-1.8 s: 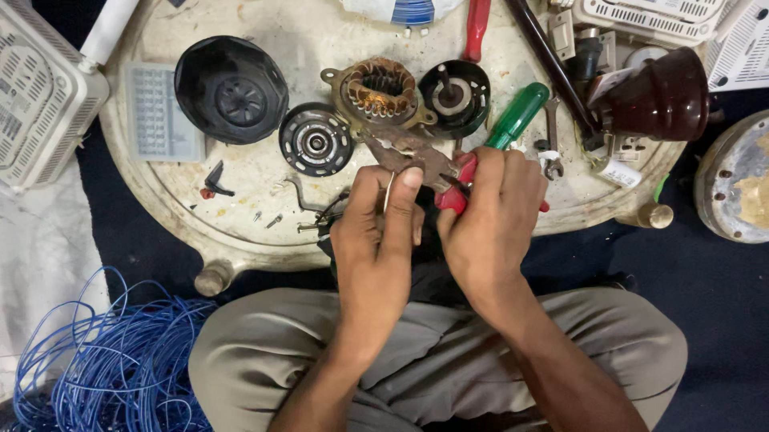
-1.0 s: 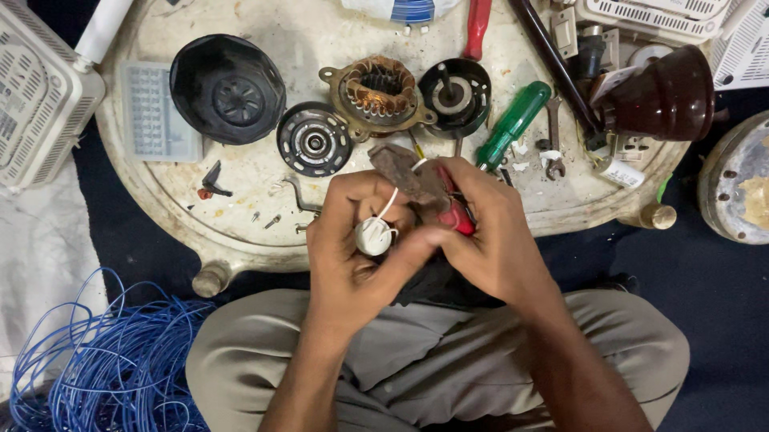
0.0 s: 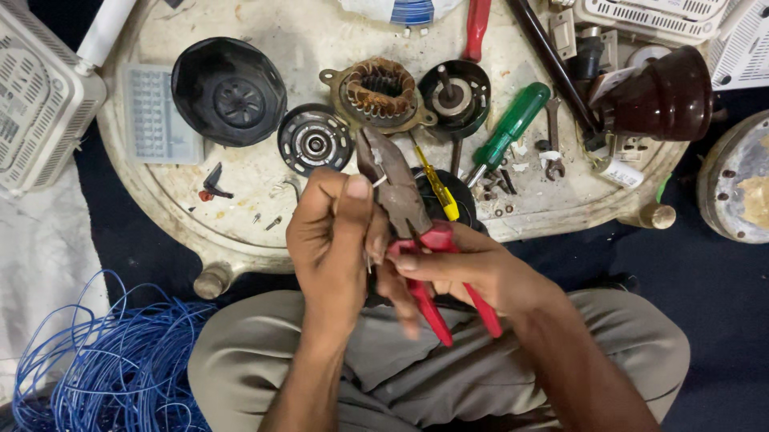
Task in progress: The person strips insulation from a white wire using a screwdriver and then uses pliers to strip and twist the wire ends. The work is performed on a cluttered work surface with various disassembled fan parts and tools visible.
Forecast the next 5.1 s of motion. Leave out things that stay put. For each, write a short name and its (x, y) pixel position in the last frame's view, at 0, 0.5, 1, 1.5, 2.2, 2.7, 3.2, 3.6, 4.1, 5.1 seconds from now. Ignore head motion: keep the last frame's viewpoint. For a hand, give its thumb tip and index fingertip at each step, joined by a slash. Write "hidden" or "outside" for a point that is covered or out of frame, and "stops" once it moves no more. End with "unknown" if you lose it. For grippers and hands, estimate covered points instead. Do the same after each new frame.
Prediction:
red-handled pliers: (413, 223) (417, 216) (420, 215) (416, 212) (420, 217) (419, 210) (420, 213) (420, 213) (418, 213) (427, 209)
white capacitor with wire leads: (369, 246) (352, 223) (349, 222) (345, 223) (354, 222) (354, 221) (380, 229) (377, 231) (375, 232) (354, 225)
left hand: (357, 184)/(364, 215) (378, 185)/(381, 210) (375, 194)/(381, 205) (370, 189)/(373, 207) (383, 190)/(383, 205) (382, 192)/(387, 204) (368, 187)/(379, 209) (366, 188)/(377, 209) (361, 185)/(373, 210) (390, 190)/(382, 190)
right hand: (401, 262)/(381, 263) (401, 255)/(413, 276) (401, 248)/(400, 264) (397, 244)/(403, 250) (400, 235)/(399, 226) (402, 238)/(404, 230) (400, 239)/(403, 227) (405, 241)/(406, 222) (401, 233)/(397, 209) (400, 228)/(411, 223)

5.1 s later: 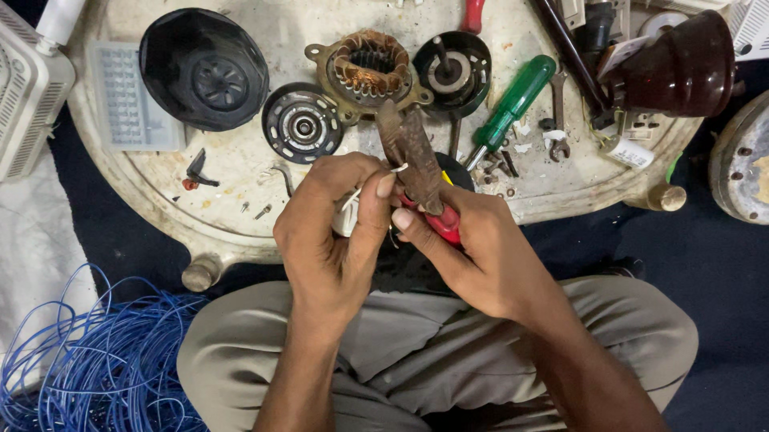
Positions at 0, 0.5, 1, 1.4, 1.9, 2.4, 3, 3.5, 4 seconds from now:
right hand: (398, 219)/(410, 211) (400, 214)/(402, 187) (397, 220)/(402, 216) (403, 213)/(405, 191) (398, 220)/(393, 196) (395, 223)/(400, 212) (398, 218)/(409, 209) (403, 220)/(405, 198) (399, 229)/(401, 216)

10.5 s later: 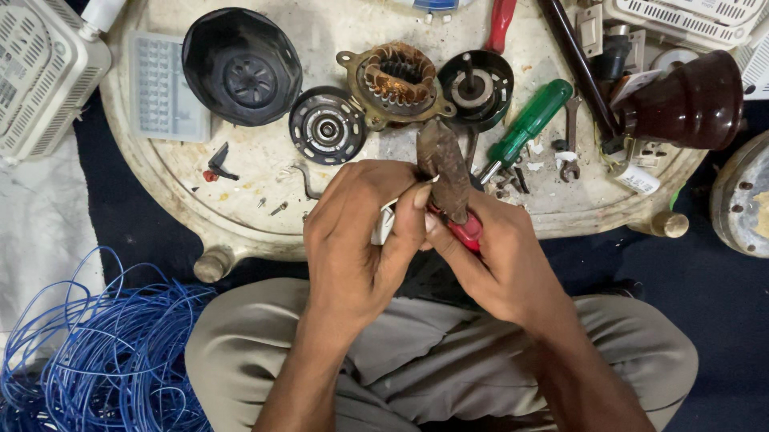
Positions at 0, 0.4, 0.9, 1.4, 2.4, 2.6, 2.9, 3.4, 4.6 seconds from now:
right hand: (428, 223)/(431, 211) (435, 218)/(431, 200) (425, 220)/(427, 210) (428, 220)/(429, 209) (429, 220)/(427, 196) stops

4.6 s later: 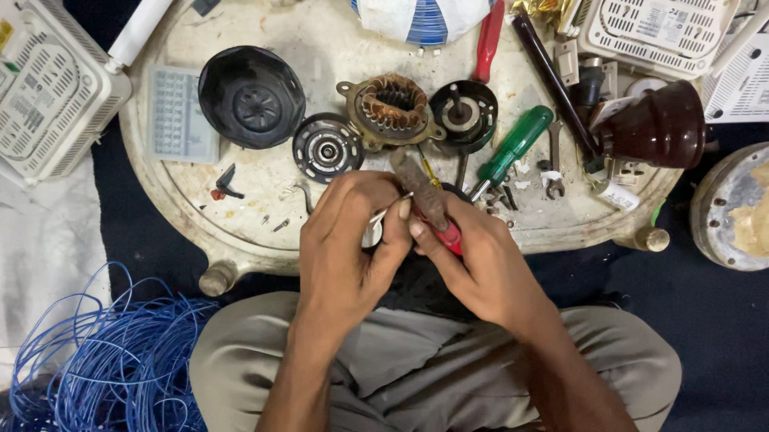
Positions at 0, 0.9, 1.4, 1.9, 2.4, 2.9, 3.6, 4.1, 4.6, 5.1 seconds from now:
red-handled pliers: (435, 214) (437, 211) (444, 215) (440, 194) (433, 212) (426, 208) (429, 212) (428, 219) (422, 217) (420, 218)
white capacitor with wire leads: (374, 229) (371, 227) (366, 229) (360, 230) (358, 228) (362, 225) (385, 245) (382, 248) (383, 251) (386, 257)
left hand: (405, 204)/(396, 196) (405, 203)/(402, 200) (404, 199)/(398, 193) (397, 194)/(396, 181) (390, 195)/(387, 190) (394, 187)/(392, 195) (389, 191)/(397, 225) (387, 196)/(395, 231) (382, 187)/(393, 212) (381, 186)/(394, 213)
right hand: (416, 229)/(418, 205) (414, 223)/(419, 191) (423, 218)/(431, 196) (440, 203)/(460, 163) (407, 237)/(410, 244) (415, 237)/(404, 232) (411, 233)/(400, 221) (413, 243)/(406, 252) (409, 239)/(392, 241) (411, 238)/(401, 248)

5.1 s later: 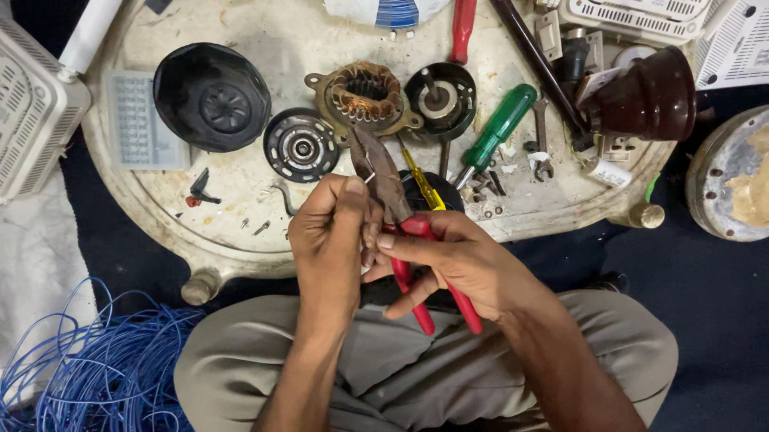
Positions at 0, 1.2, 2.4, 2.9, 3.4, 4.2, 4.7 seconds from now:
red-handled pliers: (399, 215) (409, 196) (486, 181) (479, 186) (459, 183) (455, 194) (467, 194)
white capacitor with wire leads: (364, 258) (364, 250) (366, 236) (415, 196) (409, 202) (401, 200) (408, 202)
left hand: (354, 185)/(369, 212) (354, 184)/(370, 212) (404, 209)/(400, 189) (408, 208)/(399, 191) (404, 207)/(404, 173) (385, 191)/(392, 178) (396, 214)/(396, 181)
right hand: (390, 237)/(383, 246) (395, 221)/(386, 222) (439, 199)/(433, 184) (427, 202)/(427, 183) (425, 199)/(419, 191) (416, 214)/(415, 195) (425, 215)/(423, 195)

